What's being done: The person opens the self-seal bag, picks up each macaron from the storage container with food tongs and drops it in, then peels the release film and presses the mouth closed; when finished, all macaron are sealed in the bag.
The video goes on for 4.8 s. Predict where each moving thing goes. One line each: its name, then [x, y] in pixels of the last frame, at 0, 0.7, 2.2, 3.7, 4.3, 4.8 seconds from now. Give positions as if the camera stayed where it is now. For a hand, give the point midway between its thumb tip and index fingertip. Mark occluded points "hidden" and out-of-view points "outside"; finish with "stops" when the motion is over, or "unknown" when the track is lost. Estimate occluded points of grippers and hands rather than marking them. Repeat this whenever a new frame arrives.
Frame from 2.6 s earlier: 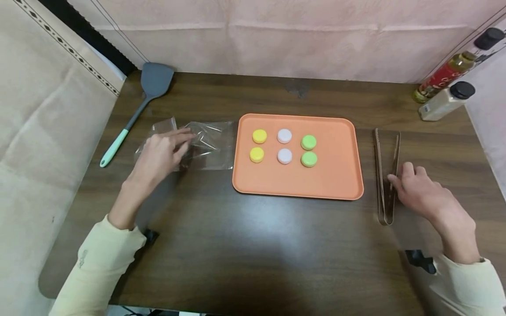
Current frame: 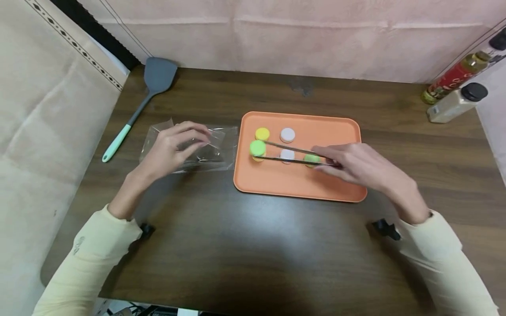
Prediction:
metal food tongs: [299, 155] [240, 152] [220, 149] [212, 139] [210, 144] [207, 147]
green macaron: [258, 148] [197, 145] [172, 147] [174, 133] hidden hidden
left hand: [205, 144] [210, 145] [219, 150] [213, 184] [201, 146] [203, 152]
right hand: [314, 164] [242, 156] [224, 156] [221, 144] [222, 154] [222, 156]

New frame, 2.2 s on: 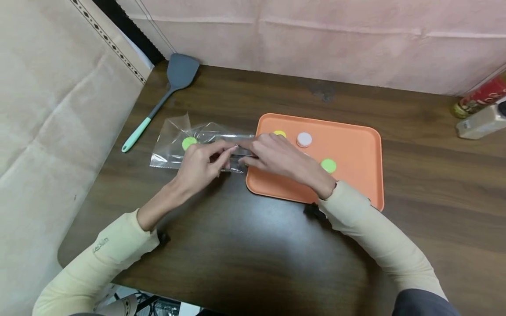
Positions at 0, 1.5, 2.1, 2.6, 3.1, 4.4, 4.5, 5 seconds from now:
clear self-seal plastic bag: [202, 147] [208, 148] [211, 152] [207, 153] stops
metal food tongs: [236, 149] [229, 139] [226, 143] [224, 146] [219, 145] [327, 164] [350, 166] [374, 189]
green macaron: [189, 143] [192, 129] hidden hidden [175, 138] [170, 135] stops
left hand: [234, 149] [225, 183] [217, 144] [218, 151] [217, 148] [214, 142] stops
right hand: [239, 156] [237, 143] [237, 153] [237, 155] [222, 151] [343, 179] [361, 184] [387, 204]

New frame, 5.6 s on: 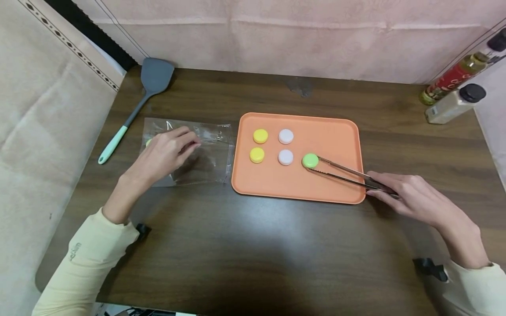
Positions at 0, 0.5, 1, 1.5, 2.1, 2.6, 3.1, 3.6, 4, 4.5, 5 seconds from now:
metal food tongs: [352, 176] [326, 168] [277, 158] [248, 157] [215, 163] [198, 158] [195, 156] [225, 158] [297, 150] [329, 140] [324, 144]
green macaron: [310, 161] [279, 155] [233, 151] [207, 155] [172, 167] hidden hidden hidden hidden hidden hidden
right hand: [364, 184] [339, 176] [290, 166] [261, 163] [223, 168] [205, 162] [202, 163] [234, 165] [309, 160] [338, 150] [333, 152]

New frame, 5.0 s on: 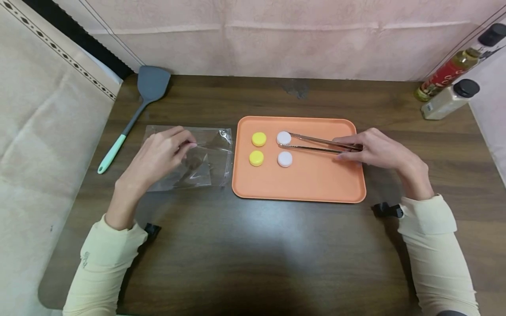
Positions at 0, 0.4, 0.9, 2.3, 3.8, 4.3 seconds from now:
metal food tongs: [323, 145] [321, 143] [286, 155] [211, 150] [322, 156] [325, 161]
pale lavender macaron: [284, 138] [284, 134] [244, 148] hidden hidden hidden
right hand: [332, 152] [332, 151] [296, 163] [216, 155] [334, 163] [338, 165]

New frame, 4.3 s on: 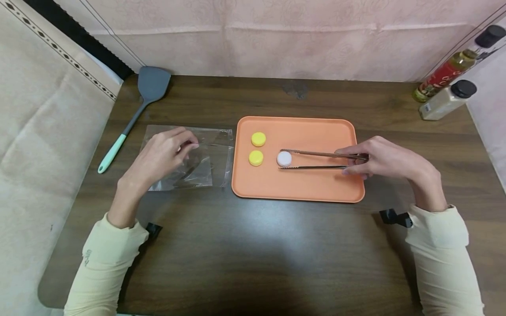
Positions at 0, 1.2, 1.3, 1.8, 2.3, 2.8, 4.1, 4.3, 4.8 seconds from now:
metal food tongs: [324, 161] [293, 159] [284, 158] [251, 160] [222, 162] [209, 161] [290, 145] [297, 142] [297, 144]
pale lavender macaron: [284, 159] [252, 154] [244, 153] [212, 158] [184, 162] hidden hidden hidden hidden
right hand: [336, 165] [304, 165] [297, 167] [262, 169] [229, 169] [217, 169] [302, 153] [309, 149] [304, 150]

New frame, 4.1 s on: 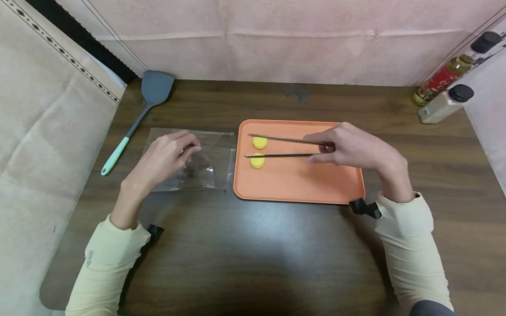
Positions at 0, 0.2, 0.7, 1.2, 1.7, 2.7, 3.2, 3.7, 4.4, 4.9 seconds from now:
metal food tongs: [291, 147] [298, 145] [297, 146] [291, 143] [253, 156] [220, 150] [260, 153] [319, 146] [308, 161] [291, 163]
yellow macaron: [260, 141] [260, 141] [260, 141] [255, 138] [218, 154] hidden hidden hidden hidden hidden
right hand: [303, 155] [309, 152] [305, 153] [300, 151] [269, 165] [238, 161] [273, 160] [331, 156] [318, 168] [302, 171]

